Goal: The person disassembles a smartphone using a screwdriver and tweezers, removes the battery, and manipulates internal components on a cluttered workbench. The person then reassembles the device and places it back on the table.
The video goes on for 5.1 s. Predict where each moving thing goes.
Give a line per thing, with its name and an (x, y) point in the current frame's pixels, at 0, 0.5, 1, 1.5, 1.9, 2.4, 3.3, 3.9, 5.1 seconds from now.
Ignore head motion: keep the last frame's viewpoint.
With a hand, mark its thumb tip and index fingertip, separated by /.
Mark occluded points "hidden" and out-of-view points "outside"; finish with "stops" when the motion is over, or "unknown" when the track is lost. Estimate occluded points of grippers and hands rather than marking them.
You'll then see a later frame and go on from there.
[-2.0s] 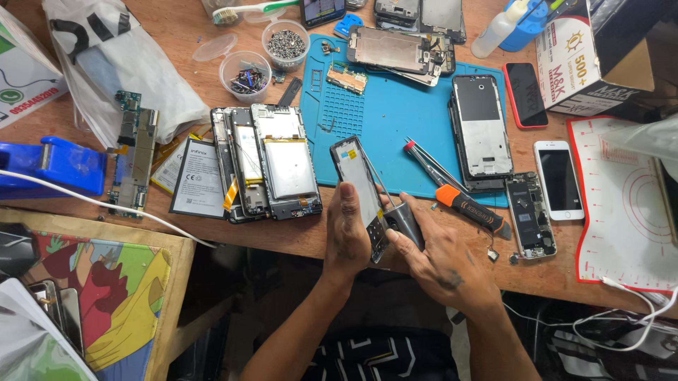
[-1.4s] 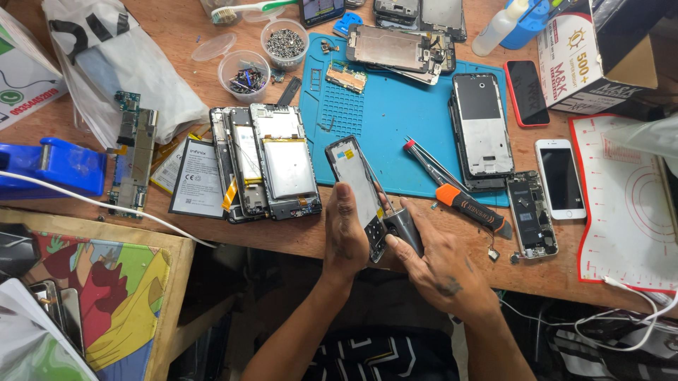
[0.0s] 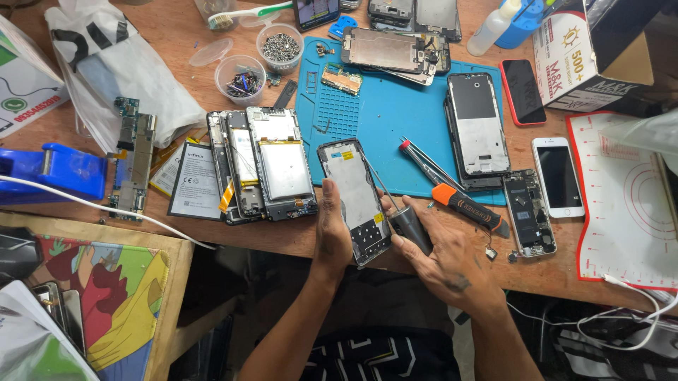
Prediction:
smartphone frame with silver plate and yellow stickers: (356, 199) (363, 204) (374, 196) (381, 190) stops
dark cylindrical electric screwdriver with long shaft: (410, 228) (414, 222) (437, 233) (451, 246) (439, 257) (434, 254) (377, 256) (443, 238) (433, 240)
left hand: (323, 182)/(372, 184) (337, 202)/(377, 193) (364, 172)/(373, 181) (462, 277)/(426, 209) (462, 275)/(437, 227) (452, 274)/(428, 232) (398, 269)/(385, 245) (388, 159)/(382, 148) (333, 239)/(323, 225)
right hand: (395, 240)/(410, 199) (403, 233)/(421, 198) (425, 242)/(426, 208) (480, 238)/(433, 224) (479, 171)/(457, 158) (469, 152)/(455, 158) (499, 222)/(467, 230) (447, 229)/(428, 208) (436, 234)/(417, 212)

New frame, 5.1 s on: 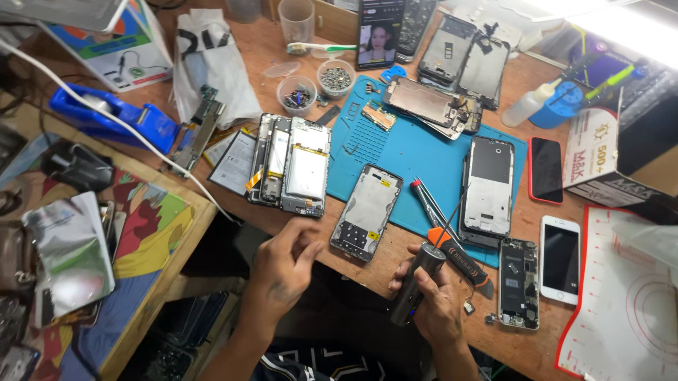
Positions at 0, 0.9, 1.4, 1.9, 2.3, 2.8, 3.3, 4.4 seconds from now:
smartphone frame with silver plate and yellow stickers: (367, 212) (371, 219) (386, 231) (385, 248) (390, 247) (390, 243) (386, 245) (356, 208)
dark cylindrical electric screwdriver with long shaft: (418, 277) (416, 276) (429, 267) (423, 279) (428, 280) (427, 276) (425, 277) (412, 276)
left hand: (321, 243)/(318, 230) (353, 218)/(343, 196) (362, 226)/(362, 209) (367, 195)/(368, 200) (376, 200)/(374, 199) (374, 202)/(376, 196) (373, 206)/(370, 199) (352, 186)/(378, 187)
right hand: (421, 272)/(413, 248) (413, 273)/(410, 248) (419, 263)/(420, 239) (393, 288)/(396, 260) (397, 289)/(407, 264) (398, 281)/(408, 250) (393, 287)/(406, 263) (406, 268)/(401, 239)

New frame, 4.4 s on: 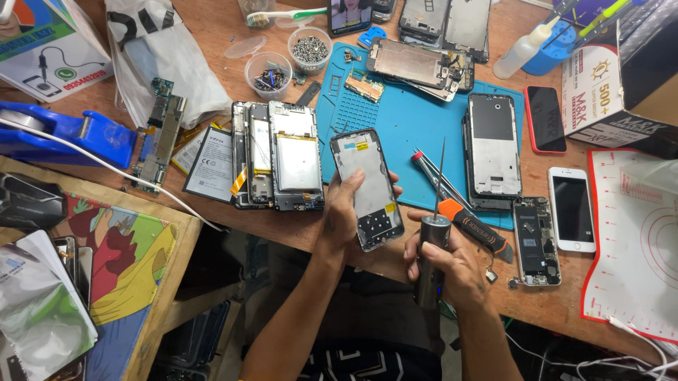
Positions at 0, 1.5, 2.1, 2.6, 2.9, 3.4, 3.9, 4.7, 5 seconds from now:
dark cylindrical electric screwdriver with long shaft: (432, 252) (422, 264) (421, 257) (415, 248) (416, 245) (412, 232) (426, 226) (438, 230) (434, 235)
left hand: (358, 166)/(384, 163) (334, 166)/(381, 169) (336, 170)/(383, 171) (346, 175)/(378, 172) (353, 174)/(382, 176) (352, 178)/(382, 170) (343, 174)/(388, 179) (349, 174)/(392, 178) (346, 184)/(385, 174)
right hand: (426, 246)/(414, 214) (412, 268)/(425, 225) (410, 261)/(427, 220) (404, 251)/(422, 214) (405, 250)/(422, 211) (400, 237)/(422, 204) (413, 234)/(429, 193) (422, 237)/(440, 194) (422, 240)/(444, 201)

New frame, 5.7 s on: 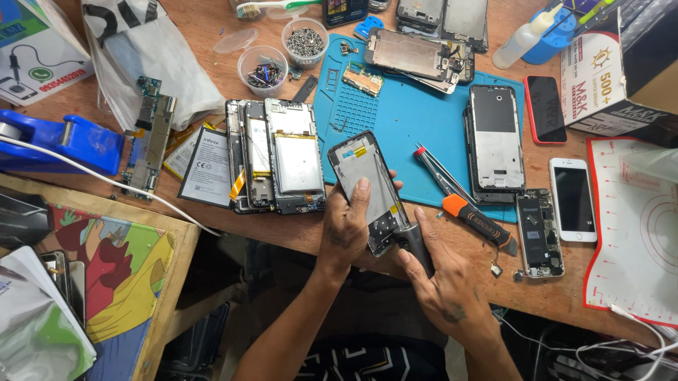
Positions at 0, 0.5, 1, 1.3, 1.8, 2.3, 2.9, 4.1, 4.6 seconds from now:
dark cylindrical electric screwdriver with long shaft: (414, 247) (414, 243) (414, 238) (415, 241) (403, 238) (402, 239) (411, 249) (423, 239) (423, 239)
left hand: (364, 179)/(386, 171) (364, 178)/(386, 172) (365, 179)/(388, 172) (364, 178)/(386, 170) (361, 176)/(380, 161) (358, 177)/(373, 157) (352, 175)/(372, 157) (349, 165)/(381, 168) (351, 168)/(381, 169)
right hand: (403, 255)/(421, 210) (404, 252)/(422, 208) (402, 246)/(422, 202) (405, 248)/(425, 204) (395, 248)/(415, 203) (392, 248)/(413, 202) (401, 256)/(422, 211) (417, 159)/(411, 132) outside

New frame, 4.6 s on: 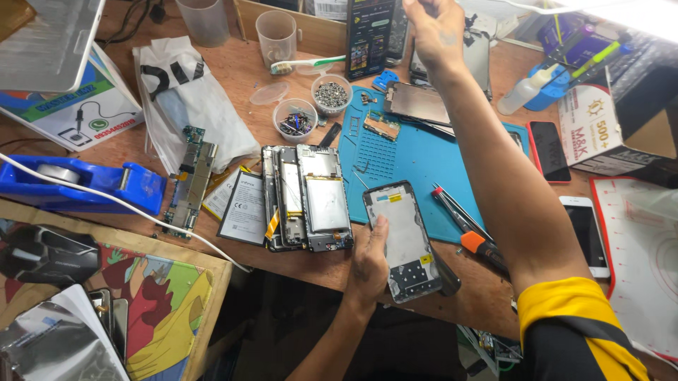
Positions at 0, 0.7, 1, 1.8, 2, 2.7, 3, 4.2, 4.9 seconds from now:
smartphone frame with silver plate and yellow stickers: (403, 240) (399, 239) (400, 239) (417, 257) (418, 255) (421, 262) (419, 262) (391, 232) (407, 230)
left hand: (379, 218)/(405, 217) (377, 214)/(407, 219) (376, 213)/(407, 221) (398, 231)/(424, 231) (400, 229)/(423, 231) (407, 232)/(426, 239) (405, 233)/(425, 241) (373, 219)/(395, 228) (378, 216)/(400, 214)
right hand: outside (394, 2)/outside (425, 30)/(423, 27) (419, 178)/(396, 182) (408, 186)/(388, 190) (418, 162)/(415, 169) (424, 156)/(413, 163) (434, 242)/(423, 237) (443, 229)/(419, 234)

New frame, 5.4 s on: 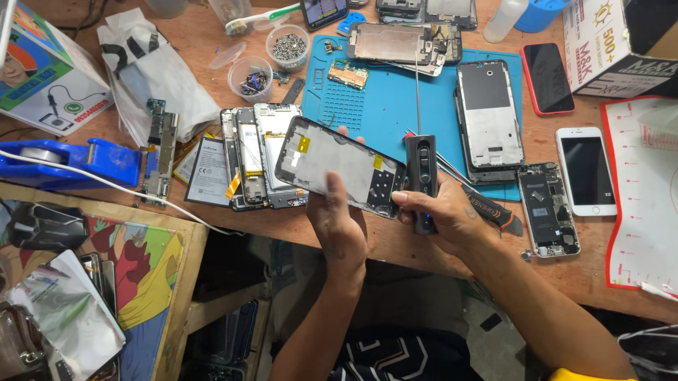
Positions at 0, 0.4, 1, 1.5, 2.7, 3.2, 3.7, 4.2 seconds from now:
smartphone frame with silver plate and yellow stickers: (341, 167) (338, 200) (324, 217) (331, 229) (335, 232) (336, 232) (336, 231) (317, 218)
dark cylindrical electric screwdriver with long shaft: (422, 180) (433, 173) (418, 205) (436, 255) (408, 241) (414, 251) (415, 248) (442, 259)
left hand: (333, 175)/(338, 142) (384, 220)/(357, 155) (386, 227)/(334, 172) (386, 226)/(338, 187) (385, 228)/(340, 189) (387, 227)/(341, 190) (383, 231)/(342, 190) (318, 216)/(341, 199)
right hand: (397, 196)/(405, 182) (407, 196)/(400, 187) (428, 212)/(416, 208) (426, 279)/(432, 239) (411, 264)/(421, 220) (417, 274)/(425, 228) (416, 272)/(428, 226) (443, 284)/(445, 238)

